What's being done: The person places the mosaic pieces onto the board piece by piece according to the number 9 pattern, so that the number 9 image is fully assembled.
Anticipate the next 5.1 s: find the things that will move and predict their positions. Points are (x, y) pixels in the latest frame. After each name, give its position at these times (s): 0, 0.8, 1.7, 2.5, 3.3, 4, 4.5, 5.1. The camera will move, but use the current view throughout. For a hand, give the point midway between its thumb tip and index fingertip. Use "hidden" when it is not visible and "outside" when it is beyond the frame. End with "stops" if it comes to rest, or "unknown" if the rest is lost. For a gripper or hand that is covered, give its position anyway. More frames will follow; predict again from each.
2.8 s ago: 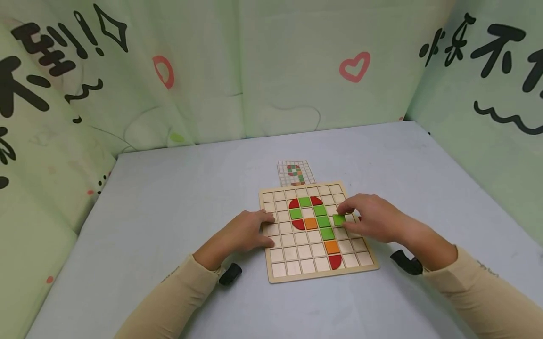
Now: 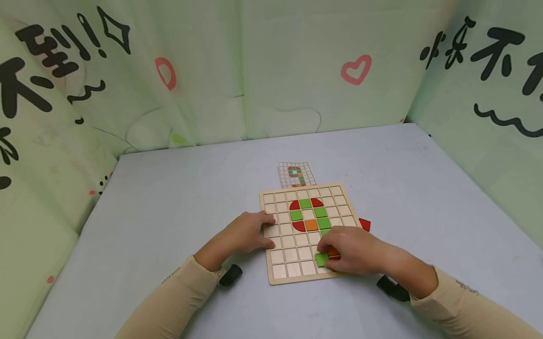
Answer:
right hand: (328, 256) (329, 259) (330, 263) (328, 264) (326, 263) (328, 255) (343, 228) (362, 218)

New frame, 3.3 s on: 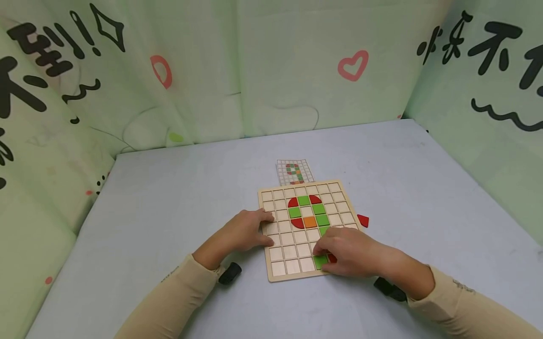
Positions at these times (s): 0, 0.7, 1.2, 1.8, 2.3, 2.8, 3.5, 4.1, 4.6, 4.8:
right hand: (325, 260) (327, 252) (342, 225) (361, 215) (364, 217) (366, 214) stops

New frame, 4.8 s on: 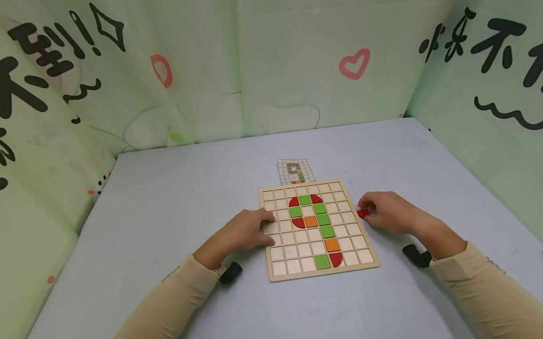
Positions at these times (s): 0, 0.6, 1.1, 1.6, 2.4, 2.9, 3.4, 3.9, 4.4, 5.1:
red quarter-circle mosaic tile: (363, 214) (358, 212) (350, 212) (341, 215) (330, 222) (324, 226) (318, 230) (312, 235) (308, 240) (307, 248)
right hand: (367, 213) (361, 212) (353, 212) (345, 216) (335, 221) (327, 225) (321, 229) (316, 234) (313, 240) (313, 247)

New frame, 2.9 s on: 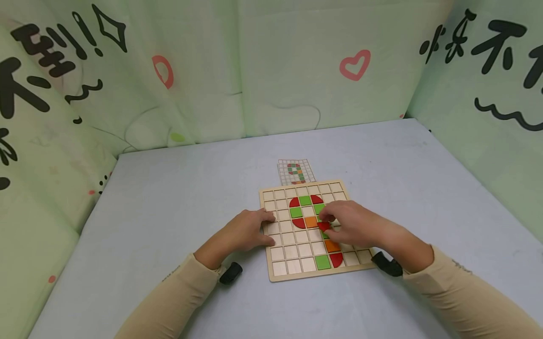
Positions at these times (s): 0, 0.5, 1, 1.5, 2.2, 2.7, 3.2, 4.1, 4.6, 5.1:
red quarter-circle mosaic tile: (324, 226) (318, 231) (312, 236) (309, 240) (308, 249) (307, 253) (306, 255) (307, 259) stops
right hand: (327, 226) (322, 230) (317, 234) (314, 240) (313, 247) (313, 252) (311, 255) stops

